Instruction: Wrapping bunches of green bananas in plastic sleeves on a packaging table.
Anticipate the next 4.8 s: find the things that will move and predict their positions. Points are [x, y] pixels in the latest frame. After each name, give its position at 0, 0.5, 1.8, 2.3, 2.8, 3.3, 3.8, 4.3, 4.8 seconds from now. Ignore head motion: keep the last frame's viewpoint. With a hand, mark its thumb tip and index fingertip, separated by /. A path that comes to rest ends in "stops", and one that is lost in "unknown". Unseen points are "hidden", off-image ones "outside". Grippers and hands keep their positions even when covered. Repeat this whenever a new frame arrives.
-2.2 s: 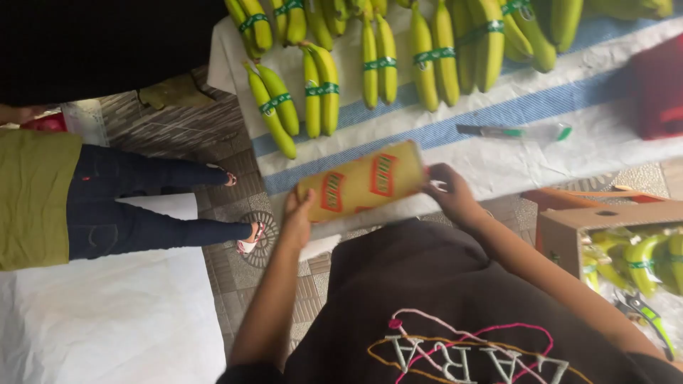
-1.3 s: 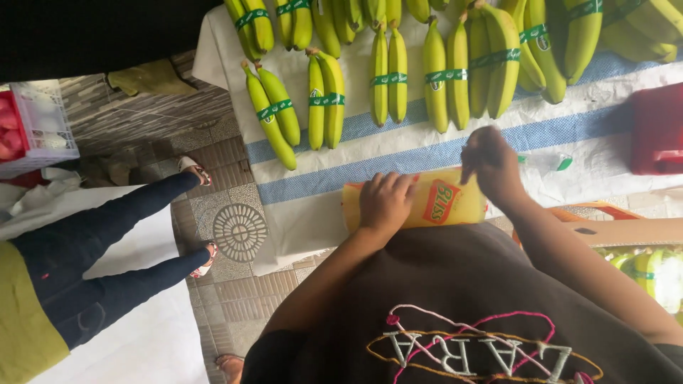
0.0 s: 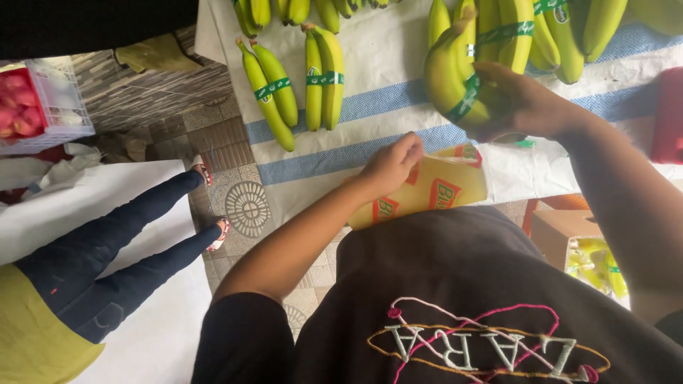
yellow roll of plastic wrap: [418, 190] [424, 206] stops
banded green banana bunch: [457, 85] [394, 165] [417, 182] [420, 185] [414, 188] [417, 184] [414, 182] [418, 175] [403, 172]
left hand: [419, 150]/[417, 156] [439, 183]/[441, 189] [397, 135]/[398, 138] [404, 129]/[406, 134] [372, 190]/[356, 201] [353, 167]/[356, 172] [371, 181]/[365, 181] [361, 170]/[363, 181] [360, 165]/[361, 175]
right hand: [479, 141]/[475, 68] [429, 181]/[404, 139] [463, 115]/[460, 120] [447, 159]/[454, 170] [419, 153]/[418, 154] [423, 159]/[417, 152] [423, 153]/[416, 149] [432, 144]/[434, 144] [419, 154]/[413, 137]

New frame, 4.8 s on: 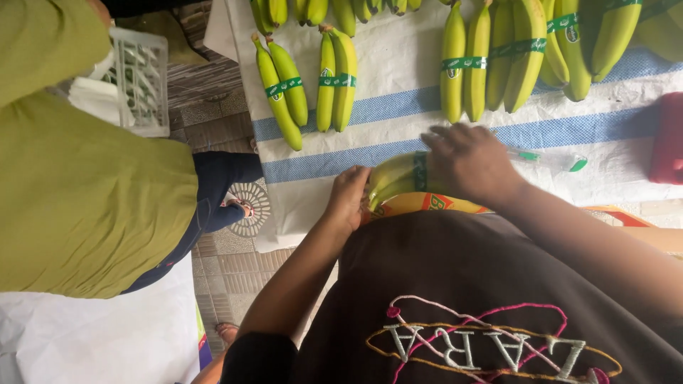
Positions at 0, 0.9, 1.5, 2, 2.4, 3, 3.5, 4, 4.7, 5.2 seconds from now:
banded green banana bunch: [416, 175] [430, 178] [447, 174] [459, 149] [455, 147] [444, 150] [419, 143] [421, 137] [405, 129] [407, 121]
green and clear utility knife: [542, 159] [542, 159] [542, 159] [542, 159] [543, 159] [543, 158] [544, 158] [517, 200] [608, 169] [460, 200]
left hand: [372, 166]/[372, 176] [428, 223]/[417, 187] [414, 157]/[419, 143] [439, 191]/[448, 118] [449, 180]/[447, 119] [434, 180]/[445, 121] [408, 147]/[418, 155] [405, 134]/[421, 153] [395, 130]/[416, 136] [391, 122]/[415, 127]
right hand: [434, 158]/[428, 141] [437, 220]/[408, 199] [448, 144]/[438, 168] [478, 163]/[455, 117] [468, 182]/[446, 121] [455, 170]/[434, 159] [542, 161]/[530, 150] [503, 198]/[477, 186] [583, 177]/[587, 165] [458, 187]/[452, 187]

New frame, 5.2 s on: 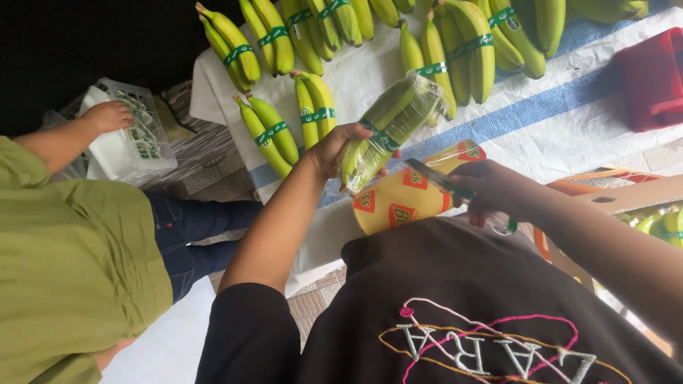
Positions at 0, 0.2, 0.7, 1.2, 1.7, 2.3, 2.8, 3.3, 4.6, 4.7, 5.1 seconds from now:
banded green banana bunch: [387, 133] [387, 125] [369, 72] [408, 106] [412, 121] [373, 87] [376, 86] [358, 74] [405, 104] [412, 101] [424, 103]
green and clear utility knife: [457, 192] [414, 203] [525, 135] [553, 137] stops
left hand: [373, 137]/[397, 137] [374, 127]/[395, 131] [346, 82]/[392, 85] [397, 113]/[424, 101] [404, 126]/[429, 120] [377, 109]/[388, 94] [375, 99]/[380, 84] [349, 79]/[375, 73] [411, 132]/[395, 93] [412, 132]/[396, 90] [406, 128]/[401, 78]
right hand: [452, 181]/[448, 184] [406, 191]/[401, 196] [546, 146]/[523, 131] [492, 47]/[440, 50] [447, 49]/[437, 53] [426, 97]/[413, 125] [407, 129]/[400, 127] [408, 137]/[438, 97] [450, 38]/[454, 47] [471, 28]/[470, 41] [463, 71]/[461, 49]

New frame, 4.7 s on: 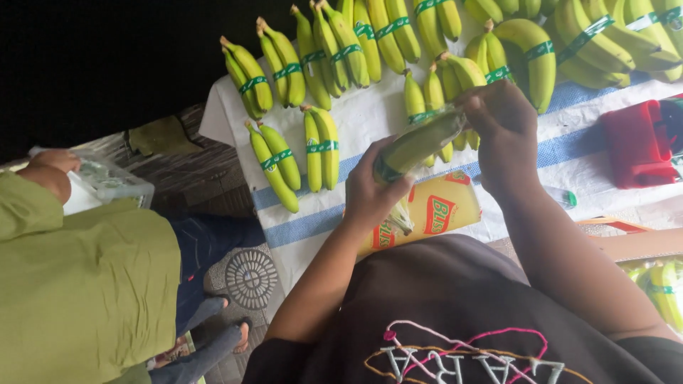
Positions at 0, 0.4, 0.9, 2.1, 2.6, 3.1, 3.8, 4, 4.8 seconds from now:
yellow roll of plastic wrap: [423, 212] [423, 212] [423, 212] [423, 212] [423, 212] [423, 212] [423, 212] [423, 212] [406, 203]
banded green banana bunch: [411, 151] [422, 157] [414, 152] [392, 155] [397, 149] [433, 191] [663, 323] outside hidden
left hand: [409, 179]/[398, 139] [404, 177]/[402, 134] [404, 176]/[401, 135] [376, 140]/[404, 148] [371, 143]/[406, 151] [425, 168]/[441, 185] [605, 291]/[578, 266] [517, 270]/[495, 238] [363, 231]/[345, 216]
right hand: [466, 95]/[465, 107] [457, 134]/[457, 114] [454, 102]/[443, 108] [420, 153]/[416, 163] [435, 178]/[445, 130] [442, 260]/[471, 171] [622, 326]/[655, 316] outside [606, 221]/[615, 210]

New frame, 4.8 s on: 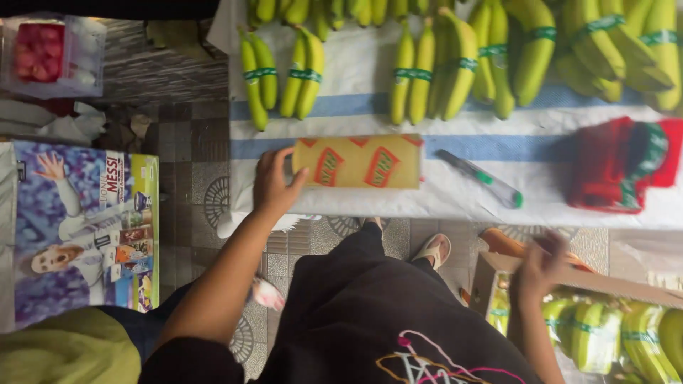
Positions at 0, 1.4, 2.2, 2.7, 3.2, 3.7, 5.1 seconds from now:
yellow roll of plastic wrap: [357, 162] [348, 183] [328, 170] [309, 175] [322, 184] stops
banded green banana bunch: [412, 74] [412, 74] [390, 76] [307, 151] [317, 162] [322, 163] [325, 164]
left hand: [304, 171]/[292, 151] [332, 169]/[335, 163] [327, 168]/[331, 166] [298, 170]/[307, 172] [305, 112]/[323, 112] [330, 128]/[326, 134] [331, 124]/[327, 132]
right hand: [534, 243]/[546, 234] [366, 144]/[366, 150] [391, 113]/[408, 80] [329, 167]/[321, 136] [332, 158]/[327, 148] [340, 123]/[334, 141] [351, 151]/[360, 150]

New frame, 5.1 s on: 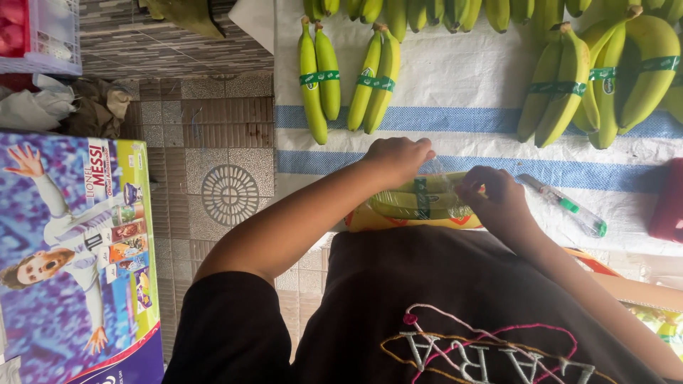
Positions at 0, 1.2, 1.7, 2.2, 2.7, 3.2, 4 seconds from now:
left hand: [430, 155]/[417, 160] [421, 161]/[419, 161] [424, 153]/[420, 163] [428, 158]/[424, 161] [411, 168]/[421, 164] [411, 164]/[417, 166] [424, 161]/[414, 163]
right hand: [453, 186]/[459, 184] [481, 181]/[479, 182] [448, 159]/[436, 164] [472, 148]/[465, 155] [482, 180]/[485, 185] [493, 153]/[490, 174] [481, 146]/[477, 152]

